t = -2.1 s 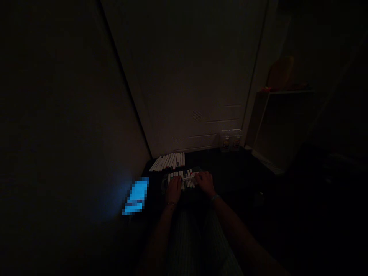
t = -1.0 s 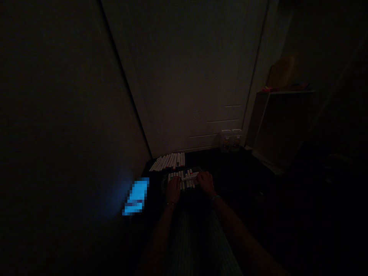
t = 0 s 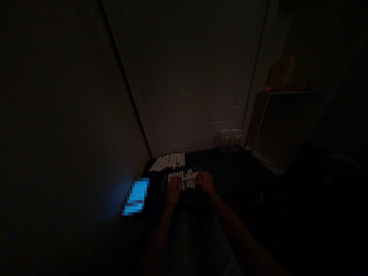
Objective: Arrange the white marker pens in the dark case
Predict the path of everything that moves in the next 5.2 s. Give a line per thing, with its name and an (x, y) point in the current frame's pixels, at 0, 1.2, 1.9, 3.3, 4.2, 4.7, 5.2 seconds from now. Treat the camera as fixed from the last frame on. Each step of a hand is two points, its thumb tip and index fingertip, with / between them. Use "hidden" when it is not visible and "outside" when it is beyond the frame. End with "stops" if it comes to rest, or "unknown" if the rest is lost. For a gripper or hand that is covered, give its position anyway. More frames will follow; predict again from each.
white marker pen: (189, 178) (189, 177) (189, 177) (189, 178) (192, 172) (199, 167) (195, 177)
left hand: (180, 181)/(183, 180) (182, 181)/(183, 179) (183, 182)/(184, 180) (183, 181)/(184, 180) (185, 182)/(183, 178) (195, 191)/(193, 176) (195, 191)/(195, 178)
right hand: (199, 176)/(197, 178) (197, 175)/(197, 175) (196, 175)/(197, 176) (196, 175)/(196, 175) (197, 175)/(195, 173) (199, 168)/(198, 170) (194, 173)/(197, 176)

